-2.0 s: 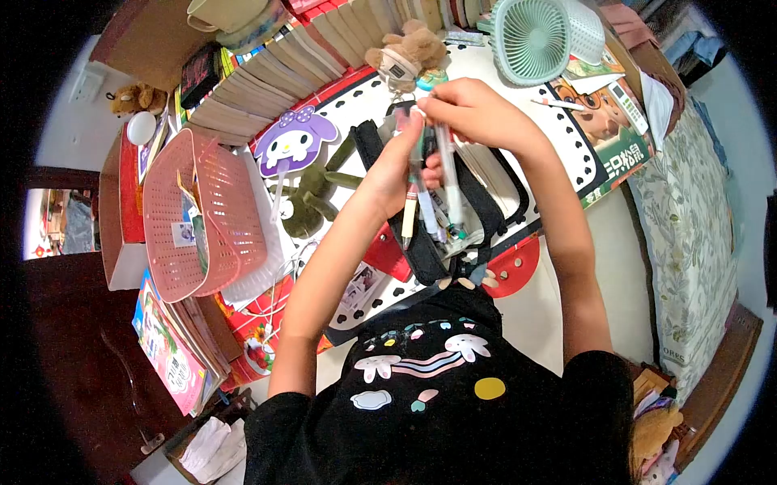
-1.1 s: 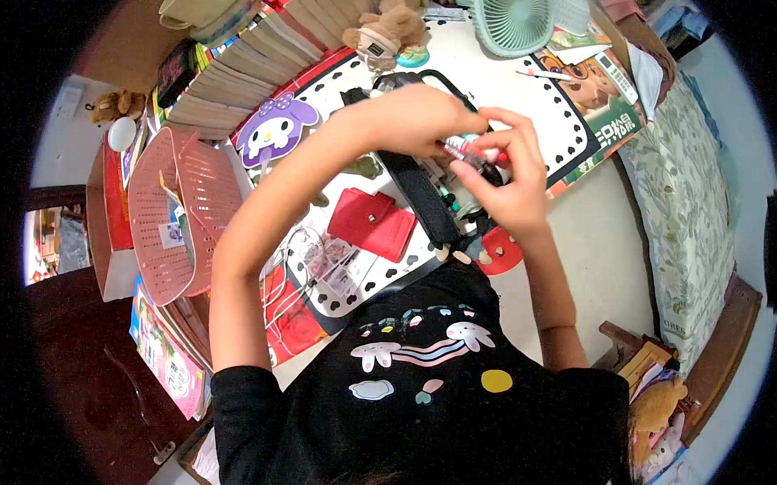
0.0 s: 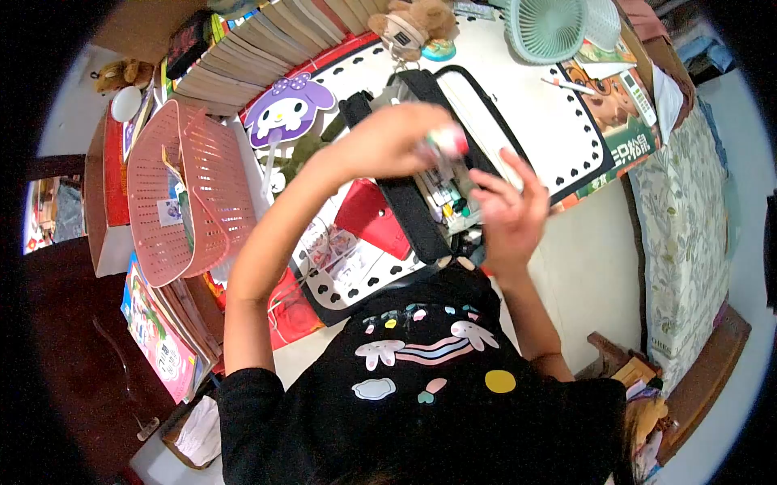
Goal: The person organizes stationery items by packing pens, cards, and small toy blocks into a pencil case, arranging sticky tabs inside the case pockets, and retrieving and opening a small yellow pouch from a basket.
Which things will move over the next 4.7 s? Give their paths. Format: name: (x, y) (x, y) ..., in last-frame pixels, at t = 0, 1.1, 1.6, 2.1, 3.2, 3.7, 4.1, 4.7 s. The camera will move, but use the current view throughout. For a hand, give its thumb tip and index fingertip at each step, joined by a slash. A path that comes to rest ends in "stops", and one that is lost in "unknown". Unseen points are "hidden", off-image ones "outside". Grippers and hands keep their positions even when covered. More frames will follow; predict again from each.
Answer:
bunch of pens: (442, 145) (437, 199) hidden hidden hidden hidden hidden hidden
black pencil case: (435, 167) (451, 163) (422, 165) (302, 244) stops
photo sticker sheets: hidden hidden hidden hidden (166, 240) (228, 272) (210, 291) (269, 275)
left hand: (438, 164)/(441, 144) (429, 187)/(437, 182) (423, 195)/(439, 182) (206, 292)/(194, 297) (176, 262)/(150, 232) (237, 293)/(221, 280) (234, 297)/(225, 283) (283, 284)/(283, 278)
right hand: (479, 200)/(509, 162) (539, 215)/(545, 208) (484, 230)/(483, 226) (184, 179)/(160, 180) (189, 247)/(154, 197) (239, 268)/(218, 261) (199, 307)/(184, 291) (279, 281)/(272, 267)

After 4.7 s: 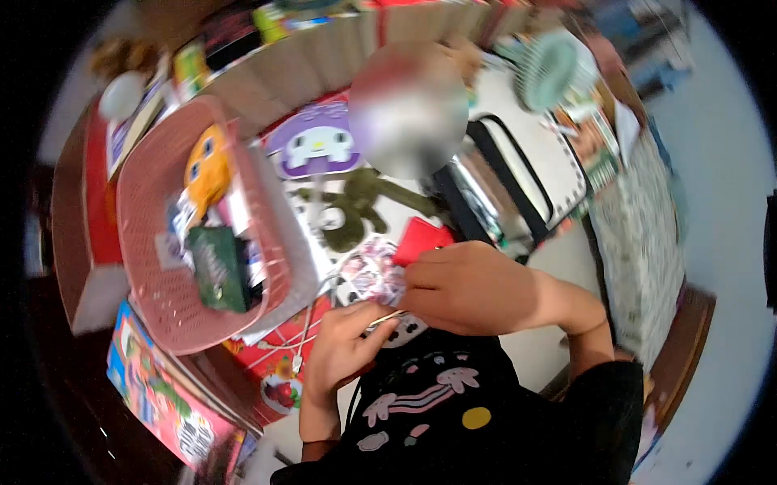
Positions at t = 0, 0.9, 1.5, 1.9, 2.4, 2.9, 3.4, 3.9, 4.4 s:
black pencil case: (488, 194) (512, 209) (507, 205) (502, 204) (502, 206) (507, 207) (512, 202) (497, 199) (500, 196)
photo sticker sheets: (391, 318) (548, 216) (546, 227) (534, 237) (531, 236) (535, 236) (543, 239) (537, 245) (531, 236)
left hand: (398, 325)/(392, 319) (491, 216)/(517, 205) (493, 220)/(517, 200) (483, 229)/(509, 192) (508, 206)/(496, 183) (512, 201)/(513, 191) (508, 235)/(516, 216) (487, 234)/(502, 219) (493, 231)/(509, 213)
right hand: (427, 318)/(418, 306) (552, 224)/(553, 213) (546, 229)/(555, 224) (530, 241)/(543, 234) (530, 237)/(543, 236) (539, 236)/(546, 236) (549, 240)/(551, 239) (543, 254)/(553, 246) (539, 244)/(548, 238)

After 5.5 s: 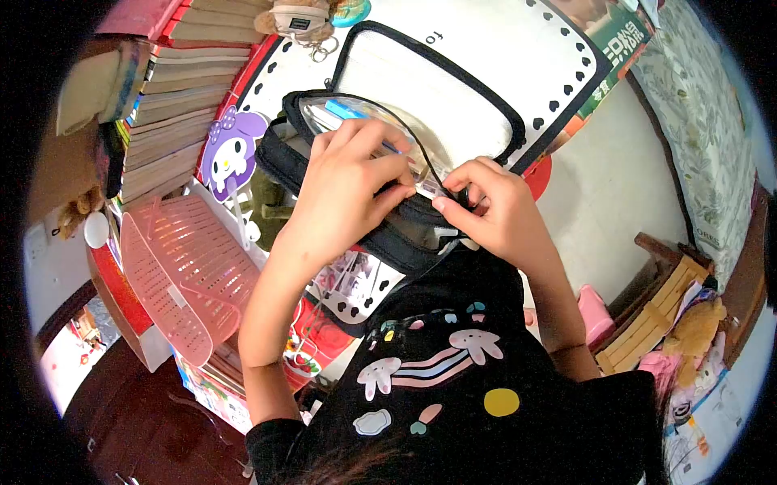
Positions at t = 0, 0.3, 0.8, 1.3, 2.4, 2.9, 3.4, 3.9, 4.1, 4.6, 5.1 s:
clear sheet of sticky tabs: hidden hidden hidden hidden (189, 293) (220, 280) (377, 179) (411, 179) (426, 178) (442, 189) (434, 202)
left hand: (403, 191)/(401, 179) (395, 209)/(388, 198) (385, 208)/(404, 190) (392, 202)/(400, 172) (252, 349)/(245, 357) (238, 315)/(212, 289) (346, 181)/(332, 171) (384, 209)/(393, 173) (405, 204)/(406, 170) (422, 198)/(429, 181) (417, 229)/(424, 195)
right hand: (440, 206)/(455, 190) (437, 213)/(446, 202) (454, 220)/(462, 215) (426, 225)/(411, 171) (187, 289)/(180, 290) (224, 289)/(219, 269) (432, 192)/(446, 169) (446, 181)/(456, 172) (448, 179)/(458, 172) (456, 177)/(464, 169) (446, 221)/(451, 206)

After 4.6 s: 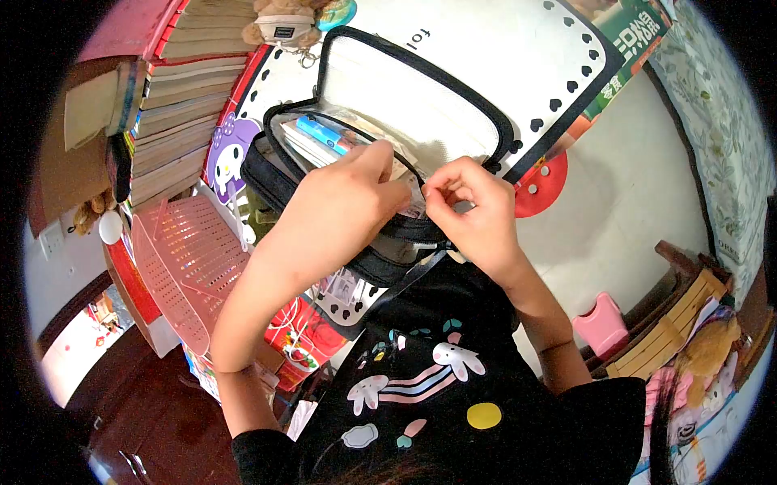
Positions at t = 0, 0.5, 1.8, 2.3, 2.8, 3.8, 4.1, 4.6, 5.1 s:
black pencil case: (379, 164) (373, 166) (371, 144) stops
clear sheet of sticky tabs: (410, 204) (402, 217) hidden hidden hidden hidden hidden hidden hidden
green tin lid with logo: (209, 293) (209, 293) (209, 293) (201, 301) (217, 304) (294, 316) (274, 323) (245, 314) (262, 202)
green tin box base: (214, 289) (214, 289) (214, 289) (204, 299) (229, 344) (299, 316) (278, 323) (307, 275) (267, 287)
black foam pad: hidden hidden hidden hidden hidden hidden hidden (306, 270) (280, 268)
left hand: (388, 213)/(396, 195) (384, 245)/(389, 210) (221, 356)/(207, 358) (233, 344)/(204, 348) (216, 417)/(180, 304) (227, 339)/(229, 261) (247, 373)/(223, 290) (258, 305)/(252, 246) (232, 324)/(215, 270)
right hand: (428, 190)/(437, 181) (416, 237)/(422, 221) (168, 315)/(144, 275) (194, 308)/(186, 281) (285, 367)/(269, 388) (311, 347)/(306, 239) (310, 357)/(246, 305) (281, 350)/(210, 311) (243, 243)/(256, 146)

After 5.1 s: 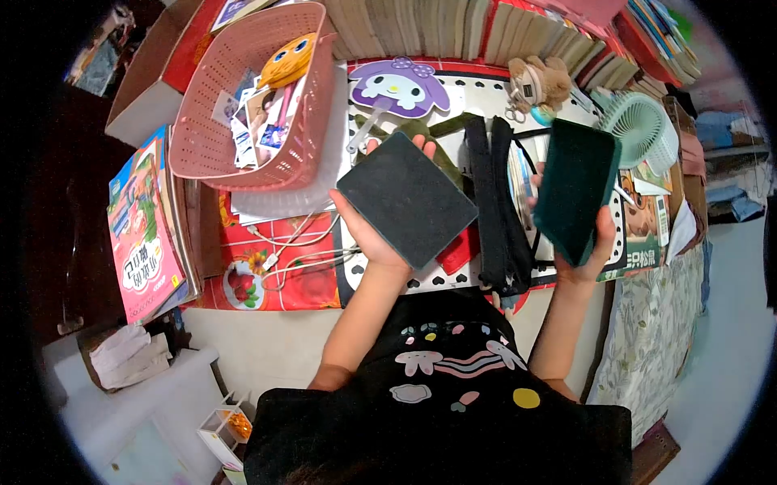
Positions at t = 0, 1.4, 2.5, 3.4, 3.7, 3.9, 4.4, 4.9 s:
green tin lid with logo: (575, 190) (589, 228) stops
green tin box base: (407, 202) (461, 228) (388, 216) (373, 233) (372, 242) (399, 233) (397, 227) (403, 222)
black foam pad: (407, 200) (445, 222) (483, 79) stops
set of colorful toy blocks: hidden hidden (388, 216) (373, 233) (371, 242) (400, 233) (397, 227) (398, 223)
white charging cable: (301, 249) (301, 249) (301, 249) (301, 249) (301, 249) (299, 247) (280, 252) (286, 244)
left hand: (323, 190)/(379, 137) (391, 192)/(454, 159) (315, 199)/(367, 165) (311, 214)/(344, 193) (316, 248)/(338, 205) (373, 287)/(369, 248) (312, 260)/(309, 235) (369, 230)/(354, 190)
right hand: (606, 208)/(568, 161) (475, 297)/(456, 201) (465, 222)/(455, 158) (414, 237)/(435, 194) (405, 247)/(390, 235) (426, 248)/(418, 230) (420, 240)/(414, 225) (407, 249)/(419, 220)

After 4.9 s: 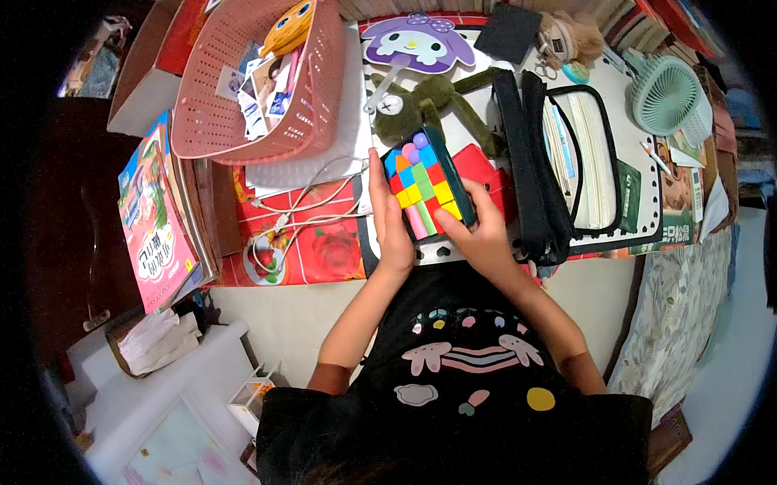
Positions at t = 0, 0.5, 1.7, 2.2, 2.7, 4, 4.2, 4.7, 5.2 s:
green tin box base: (430, 186) (436, 170) (399, 112) (402, 97) (376, 107) (389, 107) (398, 96) (411, 82) (439, 67)
set of colorful toy blocks: (424, 187) (415, 157) hidden hidden hidden hidden hidden (384, 107) (412, 94)
small yellow cube block: hidden hidden hidden hidden hidden (375, 152) (387, 139) (353, 149) (353, 149)
left hand: (391, 196)/(373, 152) (441, 171)/(400, 120) (364, 128)/(394, 94) (373, 117)/(399, 86) (366, 122)/(371, 88) (367, 126)/(378, 86) (371, 121)/(383, 81) (372, 110)/(385, 71) (374, 94)/(375, 62)
right hand: (435, 215)/(447, 183) (436, 207)/(440, 175) (365, 164)/(387, 110) (368, 143)/(394, 94) (359, 145)/(369, 104) (364, 150)/(380, 108) (371, 142)/(391, 98) (381, 120)/(405, 82) (448, 53)/(449, 46)

